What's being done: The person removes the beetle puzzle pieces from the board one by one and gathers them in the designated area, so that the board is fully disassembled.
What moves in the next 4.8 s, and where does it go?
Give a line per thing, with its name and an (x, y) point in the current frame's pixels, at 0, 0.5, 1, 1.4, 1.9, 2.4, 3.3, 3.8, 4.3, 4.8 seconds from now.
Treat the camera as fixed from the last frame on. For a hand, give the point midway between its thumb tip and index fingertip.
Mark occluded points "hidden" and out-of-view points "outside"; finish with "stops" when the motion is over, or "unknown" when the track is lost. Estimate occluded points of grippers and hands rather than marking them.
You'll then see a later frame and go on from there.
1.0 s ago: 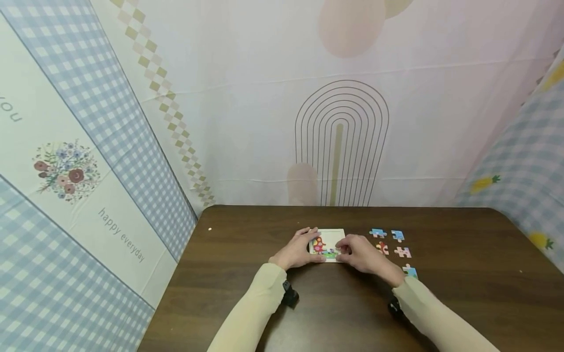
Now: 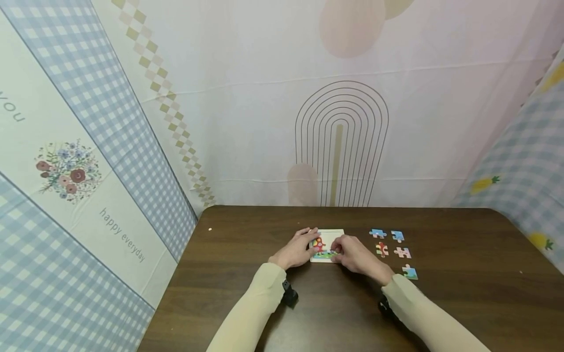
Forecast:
green grass edge puzzle piece: (330, 255) (329, 255) (330, 255) (330, 254) (331, 253) (344, 256) (382, 262) (386, 267) (387, 269) hidden
right hand: (333, 255) (333, 253) (333, 254) (333, 254) (335, 253) (349, 256) (385, 263) (388, 266) (389, 268) (360, 256)

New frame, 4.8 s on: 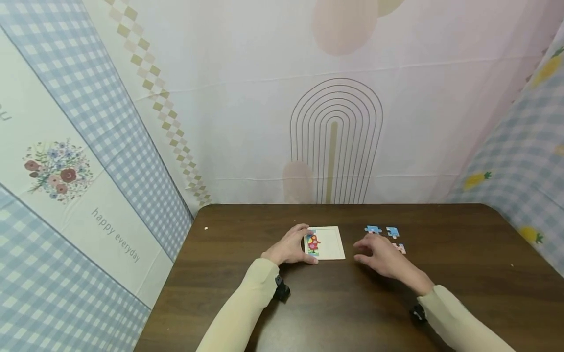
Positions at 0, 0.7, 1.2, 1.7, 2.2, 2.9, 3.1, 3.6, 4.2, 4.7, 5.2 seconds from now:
blue sky corner puzzle piece: (312, 233) (312, 233) (311, 233) (311, 233) (312, 231) (327, 233) (335, 233) (354, 231) stops
right hand: (355, 253) (319, 237) (318, 234) (318, 234) (317, 231) (332, 233) (339, 234) (358, 232) (361, 232) (362, 233) (351, 236)

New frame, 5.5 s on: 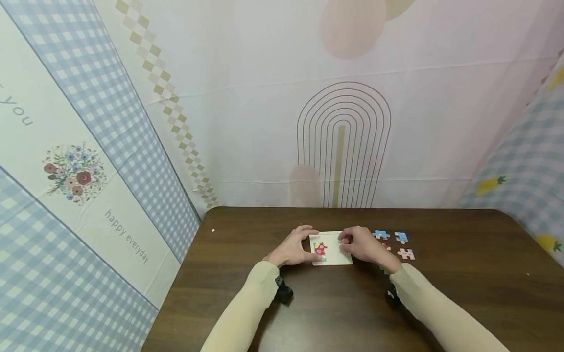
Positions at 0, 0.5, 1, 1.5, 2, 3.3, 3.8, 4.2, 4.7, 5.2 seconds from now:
red flower edge puzzle piece: (320, 246) (321, 247) (321, 247) (321, 246) (321, 247) (321, 245) (336, 244) (358, 246) (365, 249) (365, 250)
right hand: (341, 244) (328, 247) (327, 248) (327, 247) (328, 247) (327, 245) (343, 245) (364, 249) (372, 252) (373, 253)

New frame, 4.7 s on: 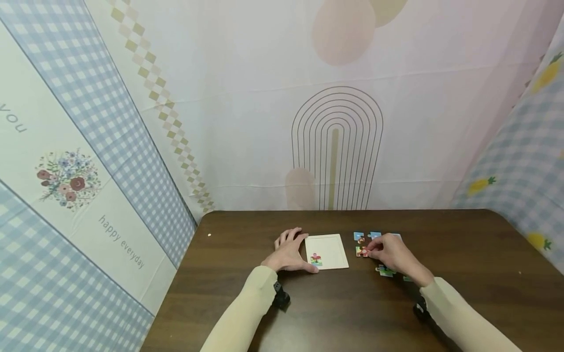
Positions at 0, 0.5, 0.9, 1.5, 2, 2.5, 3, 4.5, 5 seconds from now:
flower stem corner puzzle piece: (316, 261) (316, 261) (316, 261) (316, 261) (318, 259) (316, 257) (316, 257) (326, 257) (346, 257)
right hand: (368, 254) (370, 255) (360, 252) (327, 257) (323, 260) (322, 258) (321, 258) (332, 259) (350, 260)

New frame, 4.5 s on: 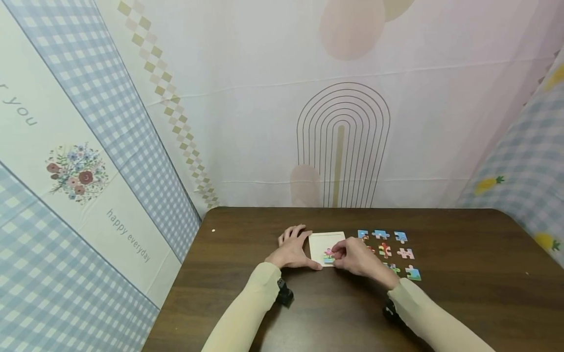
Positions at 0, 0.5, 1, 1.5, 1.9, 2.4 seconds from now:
flower stem corner puzzle piece: (329, 257) (349, 258) (365, 263) stops
right hand: (335, 259) (353, 260) (370, 267) (372, 269) (373, 268) (375, 248)

